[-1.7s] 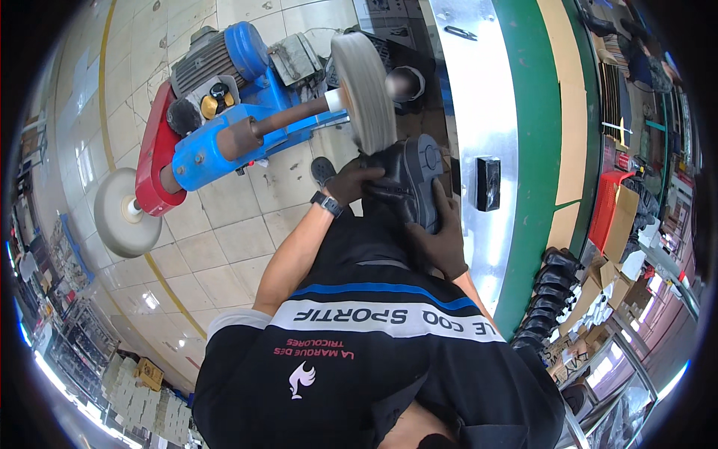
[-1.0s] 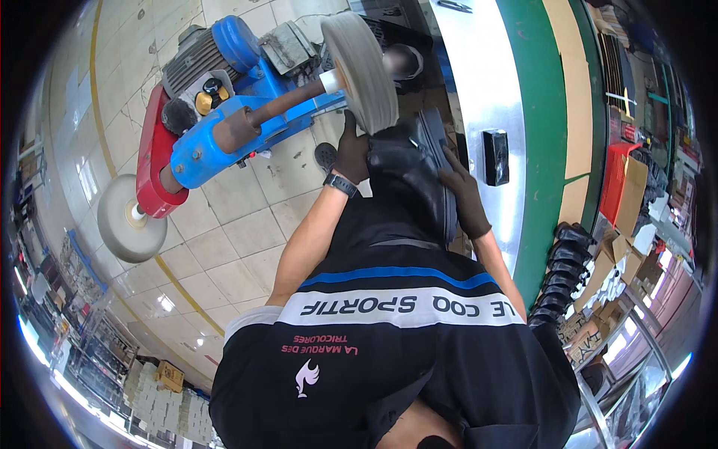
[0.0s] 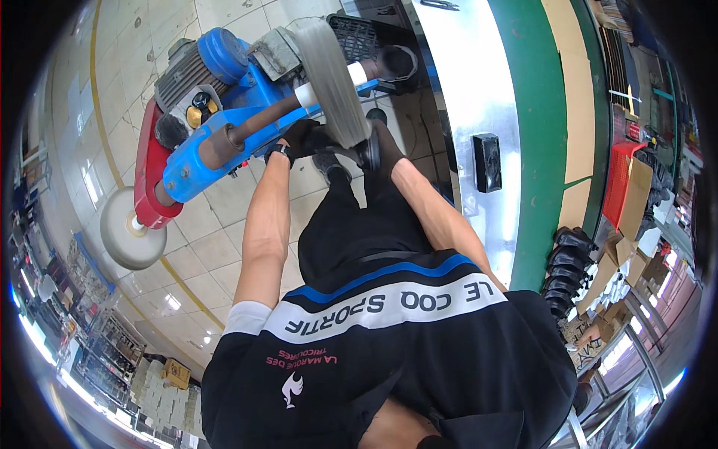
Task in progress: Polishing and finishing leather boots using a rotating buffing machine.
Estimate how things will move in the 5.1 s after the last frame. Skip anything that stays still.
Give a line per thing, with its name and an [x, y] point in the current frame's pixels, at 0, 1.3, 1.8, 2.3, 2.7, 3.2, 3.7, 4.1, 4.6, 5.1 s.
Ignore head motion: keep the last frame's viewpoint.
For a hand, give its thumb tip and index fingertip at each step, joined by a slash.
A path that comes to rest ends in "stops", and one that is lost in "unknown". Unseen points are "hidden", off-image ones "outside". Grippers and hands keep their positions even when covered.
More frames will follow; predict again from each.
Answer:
black leather ankle boot: [342, 140] [471, 287] [533, 256] [556, 170] [574, 203] [582, 232] stops
black leather ankle boot: hidden hidden hidden outside outside outside outside outside outside [506, 107]
right hand: [377, 121]/[360, 129] [465, 317]/[510, 263] [557, 235]/[540, 215] [519, 183]/[556, 162] [560, 186]/[563, 198] [546, 170]/[551, 168] [524, 53]/[530, 47] outside outside [578, 96]/[573, 94]

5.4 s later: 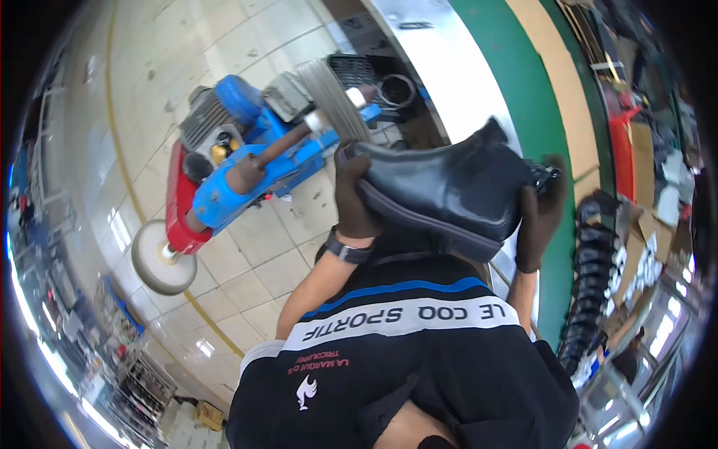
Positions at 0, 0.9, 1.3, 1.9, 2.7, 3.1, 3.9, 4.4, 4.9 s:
black leather ankle boot: [449, 191] [268, 235] [272, 257] [274, 250] [277, 256] [387, 229] [406, 201] [380, 164] [398, 203]
black polishing wax block: [542, 176] [386, 167] [380, 165] [375, 166] [391, 159] [479, 129] stops
left hand: [374, 167]/[367, 146] [237, 267]/[248, 248] [243, 279]/[247, 260] [240, 281]/[249, 265] [225, 273]/[237, 256] [305, 207]/[318, 202] [365, 172]/[363, 164] [332, 150]/[340, 142] [351, 167]/[372, 162]
right hand: [519, 185]/[549, 161] [382, 183]/[393, 148] [370, 180]/[380, 146] [367, 180]/[376, 148] [385, 173]/[395, 141] [472, 131]/[493, 116] [415, 249]/[408, 229] [375, 195]/[371, 181] [419, 237]/[416, 203]

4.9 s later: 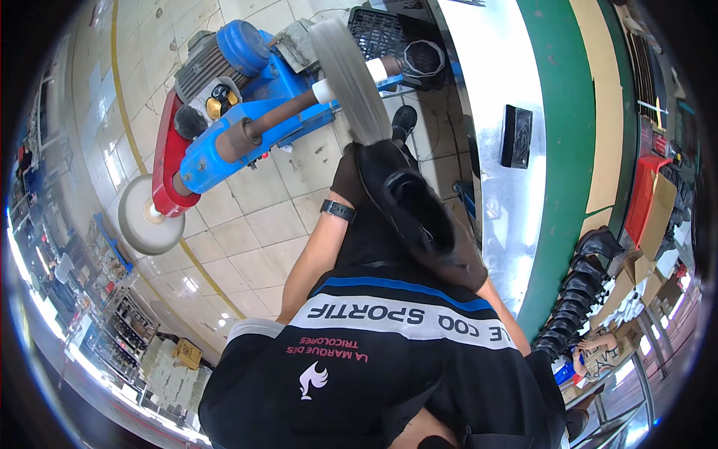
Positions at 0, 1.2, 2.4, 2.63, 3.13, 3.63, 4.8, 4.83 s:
black leather ankle boot: [404, 202] [368, 161] [400, 180] [390, 157] [387, 188] [396, 191] [406, 176] [404, 175]
left hand: [361, 141]/[386, 139] [303, 137]/[315, 130] [354, 141]/[362, 137] [355, 112]/[371, 109] [342, 147]/[364, 142] [373, 167]/[375, 149] [370, 173]/[370, 157] [369, 170]/[370, 156]
right hand: [418, 242]/[423, 203] [411, 149]/[384, 154] [406, 170]/[388, 169] [390, 143]/[370, 144] [394, 180]/[389, 174] [421, 229]/[409, 168] [429, 183]/[428, 154] [426, 180]/[425, 153]

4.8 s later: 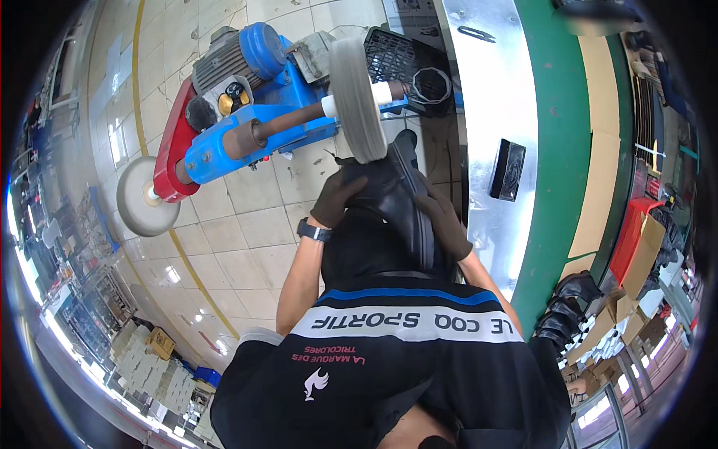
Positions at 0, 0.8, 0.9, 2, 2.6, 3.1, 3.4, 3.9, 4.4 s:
black leather ankle boot: [395, 196] [369, 157] [366, 156] [461, 271] [505, 273] [505, 266] [508, 278] [487, 252] [499, 254]
left hand: [362, 188]/[365, 175] [333, 146]/[341, 140] [330, 149]/[338, 142] [416, 335]/[439, 314] [437, 298]/[464, 293] [440, 297]/[470, 286] unknown
right hand: [415, 203]/[417, 178] [384, 130]/[364, 134] [380, 129]/[360, 134] [489, 352]/[508, 282] [527, 312]/[568, 257] [534, 304]/[567, 245] [532, 305]/[562, 248] unknown

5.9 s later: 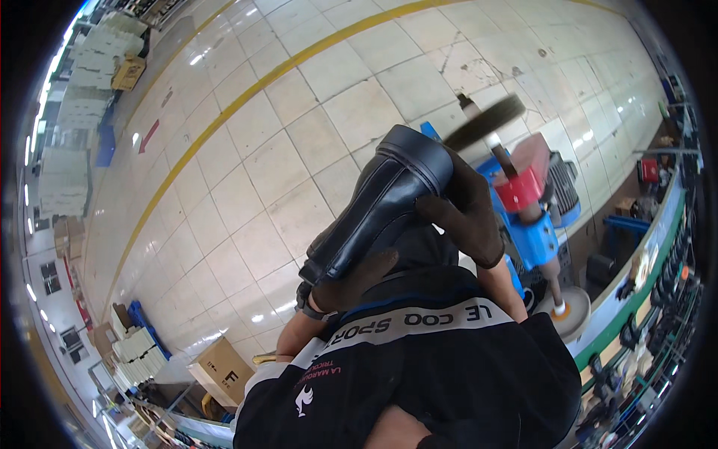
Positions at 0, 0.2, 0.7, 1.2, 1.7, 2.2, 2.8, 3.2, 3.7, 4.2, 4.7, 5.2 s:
black leather ankle boot: [379, 204] [354, 129] [382, 26] outside outside [584, 15] [636, 65] [657, 105] [671, 143] [683, 163] [688, 187] [690, 200]
left hand: [383, 263]/[381, 222] [368, 182]/[362, 158] [365, 68]/[376, 47] outside outside [576, 10]/[589, 16] [634, 57]/[639, 67] [656, 103]/[657, 109] [670, 140]/[670, 144] [681, 160]/[683, 165] [688, 184]/[688, 187] [689, 194]/[689, 200]
right hand: [421, 203]/[418, 149] [395, 121]/[392, 79] [415, 23]/[432, 8] outside [529, 3]/[553, 14] [588, 35]/[609, 46] [637, 74]/[644, 90] [659, 115]/[661, 131] [673, 150]/[672, 164] [684, 171]/[685, 184] [688, 193]/[687, 204] [690, 202]/[687, 213]

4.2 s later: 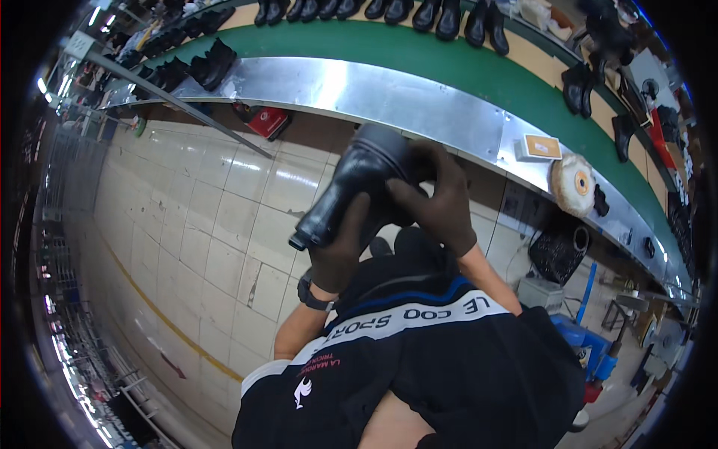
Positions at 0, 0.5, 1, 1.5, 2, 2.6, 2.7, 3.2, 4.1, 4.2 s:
black leather ankle boot: [353, 189] [335, 81] [401, 73] [495, 316] outside outside outside outside [617, 424] [625, 414]
left hand: [364, 212]/[367, 192] [341, 92]/[338, 82] [396, 89]/[402, 78] [476, 321]/[489, 316] outside outside outside outside [615, 429]/[616, 423] [623, 418]/[624, 413]
right hand: [394, 185]/[413, 149] [367, 79]/[383, 64] [428, 84]/[458, 81] [482, 348]/[496, 363] outside outside outside outside [615, 434]/[621, 425] [625, 420]/[631, 409]

